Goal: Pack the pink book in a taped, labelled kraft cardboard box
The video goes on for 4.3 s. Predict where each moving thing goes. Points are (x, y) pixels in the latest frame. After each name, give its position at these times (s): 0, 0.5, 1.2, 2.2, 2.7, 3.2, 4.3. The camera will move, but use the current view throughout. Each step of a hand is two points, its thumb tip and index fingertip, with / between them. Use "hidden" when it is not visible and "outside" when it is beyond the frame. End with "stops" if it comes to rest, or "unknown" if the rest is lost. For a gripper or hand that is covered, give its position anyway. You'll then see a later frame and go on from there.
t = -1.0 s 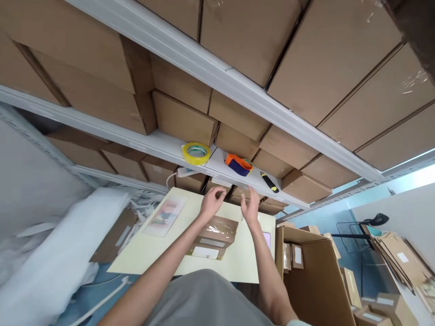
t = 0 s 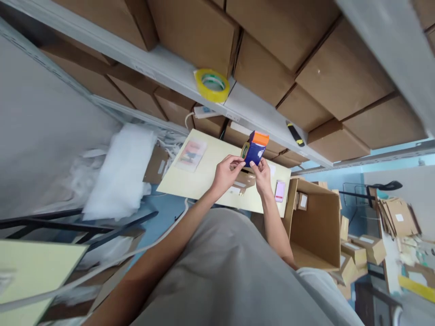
orange and blue tape dispenser: (254, 149) (250, 167) (241, 178) (243, 186) (250, 166) (245, 173) (251, 181)
left hand: (245, 162)/(243, 161) (239, 177)/(240, 177) (235, 163)/(237, 165) unknown
right hand: (250, 161)/(252, 158) (244, 174)/(244, 171) (238, 186)/(239, 184) (240, 188)/(250, 196) (245, 167)/(258, 173) (239, 174)/(253, 179) (245, 186)/(257, 186)

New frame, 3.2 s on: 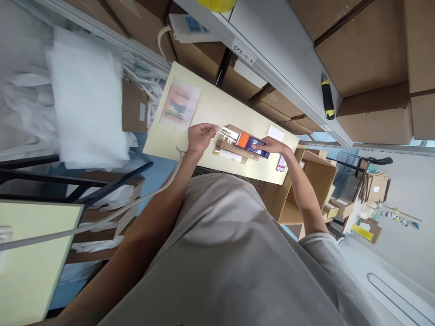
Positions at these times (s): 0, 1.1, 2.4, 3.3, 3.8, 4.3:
small kraft cardboard box: (235, 147) (235, 147) (236, 150) (241, 148) (244, 136) (237, 145)
orange and blue tape dispenser: (253, 144) (259, 154) (265, 157) (270, 158) stops
left hand: (219, 128)/(217, 129) (229, 141)/(227, 141) (225, 141)/(222, 139) (237, 143)/(228, 145) (216, 151)/(220, 140) (221, 137)/(219, 127)
right hand: (247, 148)/(261, 153) (252, 160)/(264, 160) (264, 162)/(264, 158) (259, 154)/(260, 150) (262, 158)/(257, 156) (260, 152)/(257, 148)

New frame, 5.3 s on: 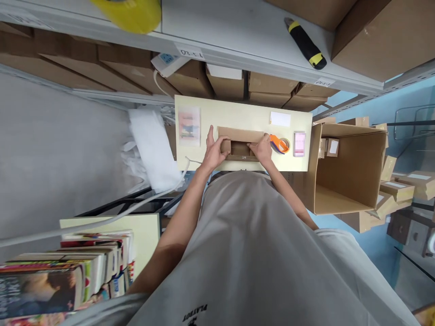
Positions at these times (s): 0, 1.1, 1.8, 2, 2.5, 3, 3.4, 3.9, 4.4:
small kraft cardboard box: (241, 145) (243, 139) (221, 135) (225, 134) stops
pink book in foam sleeve: (190, 127) (190, 127) (190, 127) (188, 122) (187, 119) (173, 112) (237, 127) (235, 120) (230, 138)
left hand: (231, 152)/(228, 140) (242, 162)/(233, 141) (224, 146)/(214, 136) (204, 128)/(203, 125) (199, 130)/(194, 124) (167, 125)/(166, 120) (226, 135)/(229, 127) (229, 130)/(213, 108) (224, 138)/(232, 132)
right hand: (250, 144)/(260, 135) (269, 142)/(267, 144) (266, 145)/(266, 141) (268, 145)/(268, 142) (267, 146)/(267, 144) (264, 139)/(266, 136) (240, 130)/(238, 122) (239, 127)/(236, 117) (237, 138)/(229, 134)

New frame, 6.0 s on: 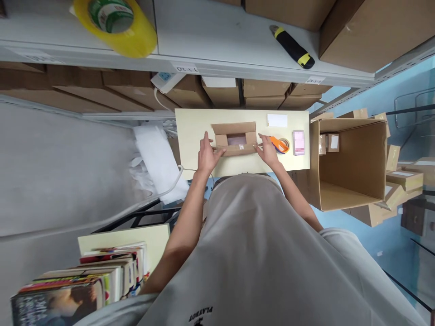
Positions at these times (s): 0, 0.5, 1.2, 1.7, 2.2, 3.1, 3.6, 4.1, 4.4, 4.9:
small kraft cardboard box: (235, 140) (236, 146) (242, 145) (243, 146) (244, 145) (236, 145) stops
orange and blue tape dispenser: (279, 145) (279, 145) (279, 145) (279, 145) (276, 141) (264, 135) (246, 153) (232, 172) (229, 178) (226, 178)
left hand: (225, 150)/(208, 130) (222, 149)/(217, 137) (223, 147)/(222, 142) (223, 148)/(225, 143) (228, 146)/(228, 140) (258, 151)/(255, 149) (232, 150)/(239, 146) (227, 160)/(229, 158) (226, 167)/(226, 165) (223, 169)/(223, 167)
right hand: (256, 146)/(256, 134) (253, 138)/(253, 136) (261, 142)/(261, 142) (262, 143)/(259, 143) (273, 146)/(278, 141) (261, 146)/(255, 137) (244, 164)/(244, 155) (236, 182)/(243, 175) (231, 190)/(241, 182) (225, 187)/(243, 184)

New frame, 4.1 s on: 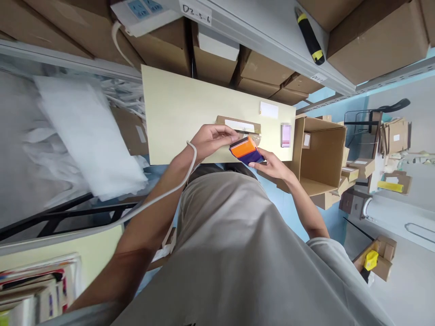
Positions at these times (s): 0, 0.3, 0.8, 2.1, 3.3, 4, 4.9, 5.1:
small kraft cardboard box: (239, 128) (239, 128) (239, 128) (239, 128) (239, 128) (247, 132) stops
orange and blue tape dispenser: (247, 152) (242, 159) (238, 158) (245, 128) (249, 133) (290, 137) (269, 136) (268, 134)
left hand: (243, 138)/(237, 139) (237, 148)/(231, 147) (230, 150)/(225, 148) (208, 126)/(204, 129) (220, 128)/(215, 128) stops
right hand: (247, 163)/(247, 159) (241, 172)/(244, 166) (236, 168)/(247, 168) (243, 136)/(258, 135) (241, 141)/(254, 138) (285, 143)/(292, 145) (265, 141)/(266, 140) (266, 139)/(268, 134)

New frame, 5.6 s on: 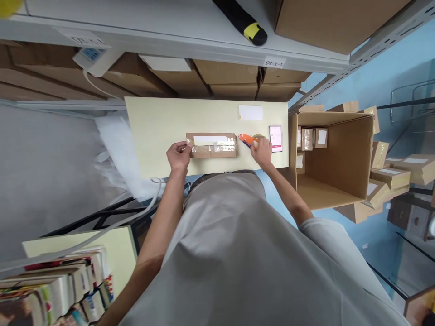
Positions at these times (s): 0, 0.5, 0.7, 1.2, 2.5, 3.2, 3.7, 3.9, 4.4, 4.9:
small kraft cardboard box: (212, 145) (211, 144) (210, 145) (207, 145) hidden (173, 141) stops
orange and blue tape dispenser: (251, 141) (251, 141) (250, 142) (250, 142) (246, 144) (250, 138) (229, 147) (224, 153) (220, 162) (221, 167)
right hand: (254, 142)/(257, 138) (256, 134)/(262, 125) (226, 152)/(232, 137) (228, 143)/(232, 145) (237, 155)/(245, 147) (251, 145)/(253, 142) (231, 153)/(231, 150) (224, 161)/(222, 156) (219, 169)/(217, 165) (237, 169)/(235, 165)

